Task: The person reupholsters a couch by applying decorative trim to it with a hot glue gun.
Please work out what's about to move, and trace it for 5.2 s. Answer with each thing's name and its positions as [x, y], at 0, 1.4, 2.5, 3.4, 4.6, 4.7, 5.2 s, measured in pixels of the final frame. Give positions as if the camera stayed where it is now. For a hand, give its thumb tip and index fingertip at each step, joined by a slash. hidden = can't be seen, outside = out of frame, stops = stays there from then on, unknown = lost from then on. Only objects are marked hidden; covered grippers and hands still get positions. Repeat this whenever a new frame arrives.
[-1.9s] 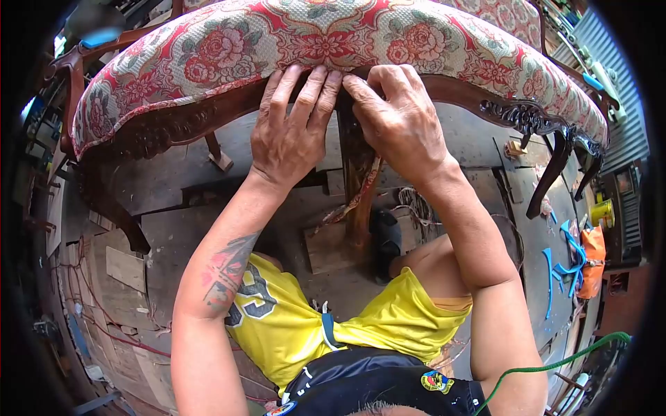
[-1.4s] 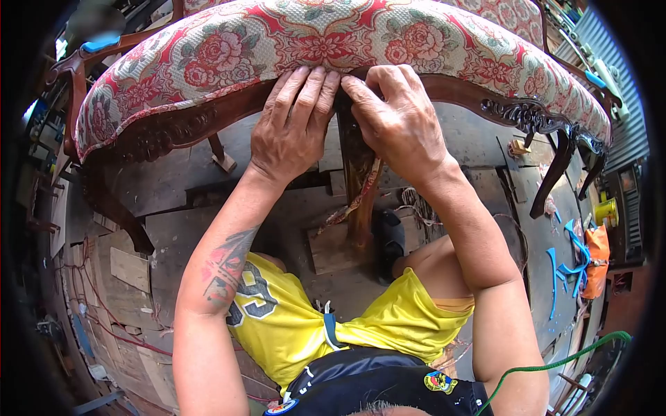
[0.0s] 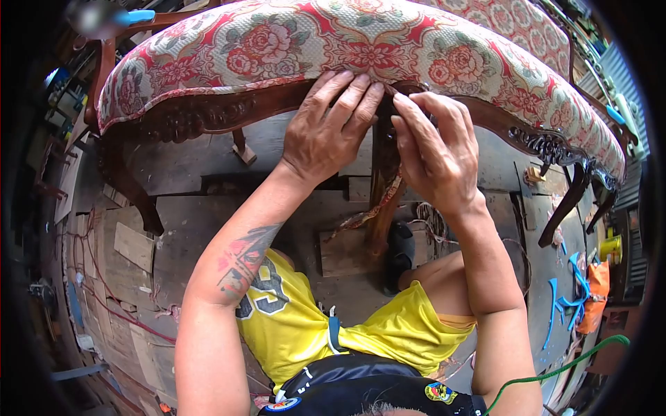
floral fabric trim strip: [390, 92] hidden [408, 115] [408, 118] [405, 108] stops
right hand: [399, 126]/[396, 97] [293, 236]/[274, 218] [304, 228]/[287, 211] [302, 235]/[287, 218] [296, 231]/[280, 220] stops

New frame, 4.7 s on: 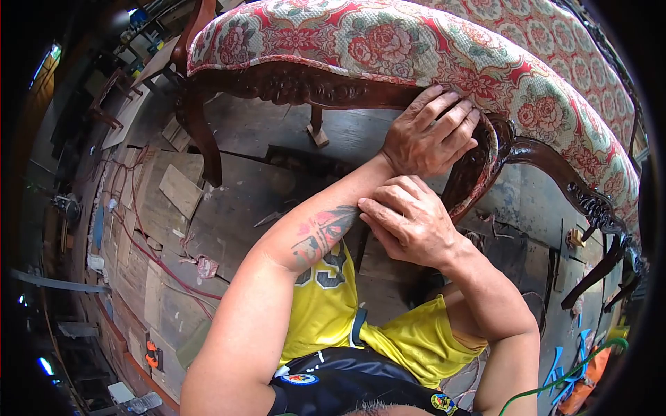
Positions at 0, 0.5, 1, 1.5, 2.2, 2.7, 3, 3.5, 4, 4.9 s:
right hand: [369, 219]/[363, 204] [371, 217]/[361, 203] [369, 216]/[358, 198] [297, 119]/[314, 63] [300, 120]/[316, 63] [297, 44]/outside [262, 59]/[275, 5] [269, 85]/[258, 47] [276, 97]/[268, 56] [286, 85]/[275, 56]

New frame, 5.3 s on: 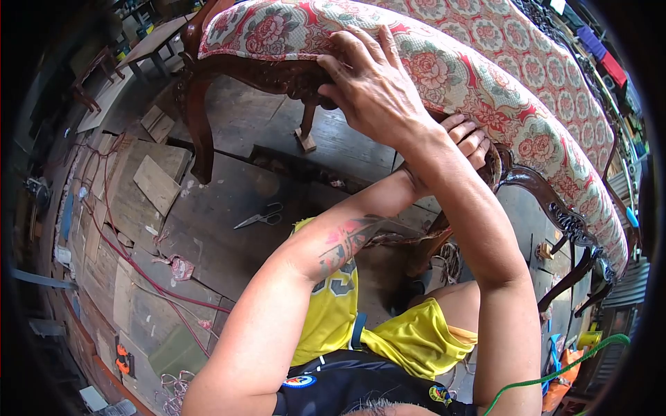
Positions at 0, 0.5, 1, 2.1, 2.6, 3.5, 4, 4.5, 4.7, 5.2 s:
floral fabric trim strip: [496, 163] [495, 166] [494, 173] [495, 152] [493, 150] [496, 150] [493, 149] [468, 224] stops
right hand: [328, 86]/[324, 55] [506, 163]/[514, 146] [508, 173]/[515, 161] [494, 167]/[499, 152] [494, 167]/[500, 153] [495, 167]/[500, 153] [494, 167]/[501, 151] [492, 162]/[494, 143] [492, 163]/[494, 144] [487, 165]/[492, 143]

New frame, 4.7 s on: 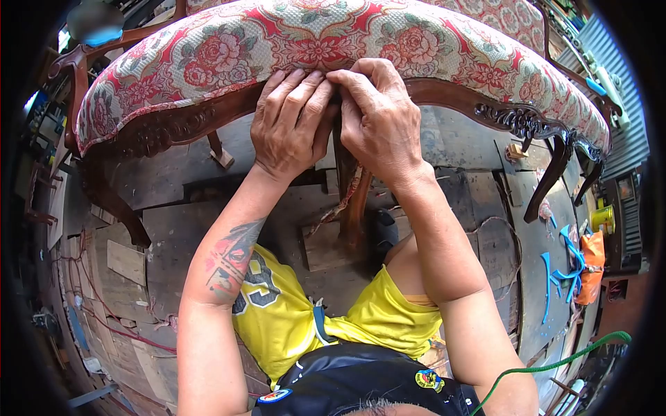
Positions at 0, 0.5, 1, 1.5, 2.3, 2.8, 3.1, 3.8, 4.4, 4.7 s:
floral fabric trim strip: [354, 182] [353, 184] [353, 189] [352, 190] [362, 111] [345, 85] [366, 147] [373, 136] [381, 134] [381, 134]
left hand: [329, 104]/[328, 81] [325, 106]/[323, 88] [268, 92]/[268, 77] [283, 93]/[301, 74] [305, 102]/[325, 80] [313, 101]/[331, 78] [322, 102]/[332, 78] [327, 104]/[331, 78] [326, 104]/[332, 78] [309, 101]/[318, 88]
right hand: [348, 99]/[336, 76] [343, 105]/[333, 77] [343, 105]/[332, 77] [341, 108]/[331, 76] [370, 85]/[371, 78] [352, 96]/[358, 88] [360, 74]/[354, 65] [356, 84]/[332, 63] [374, 86]/[339, 70] [371, 86]/[340, 71]

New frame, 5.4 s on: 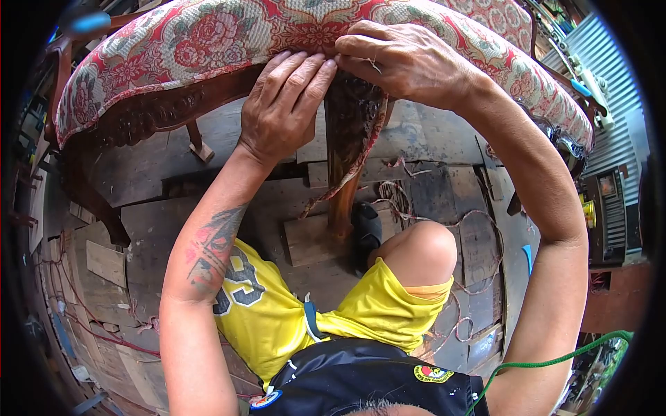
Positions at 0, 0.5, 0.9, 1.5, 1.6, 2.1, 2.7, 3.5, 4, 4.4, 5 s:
floral fabric trim strip: [379, 122] [377, 119] [378, 120] [379, 125] [379, 125] [374, 134] [333, 150] [317, 159] [313, 160] [309, 160] [304, 161]
orange hot glue gun: hidden hidden hidden hidden hidden hidden hidden hidden [412, 333] [409, 334] [502, 209]
right hand: [369, 74]/[343, 60] [368, 69]/[351, 44] [367, 57]/[347, 45] [379, 76]/[351, 52] [376, 74]/[351, 52] [369, 67]/[352, 49] [340, 87]/[342, 74] [456, 138]/[448, 126] [436, 348]/[435, 353] [391, 338]/[408, 337] [475, 233]/[479, 207]

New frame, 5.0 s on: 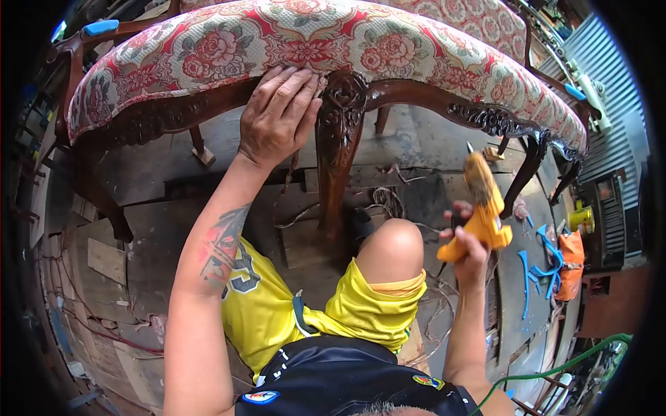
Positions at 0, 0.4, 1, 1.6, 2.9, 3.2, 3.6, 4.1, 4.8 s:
floral fabric trim strip: [295, 162] [321, 84] stops
orange hot glue gun: [484, 208] [443, 98] [413, 81] [408, 81] [408, 73] stops
right hand: [458, 232]/[463, 208] [432, 140]/[422, 116] [414, 98]/[408, 108] [406, 99]/[403, 106] [403, 89]/[400, 96] [405, 88]/[402, 96] [407, 89]/[403, 97] [402, 97]/[398, 99] [410, 113]/[398, 105]

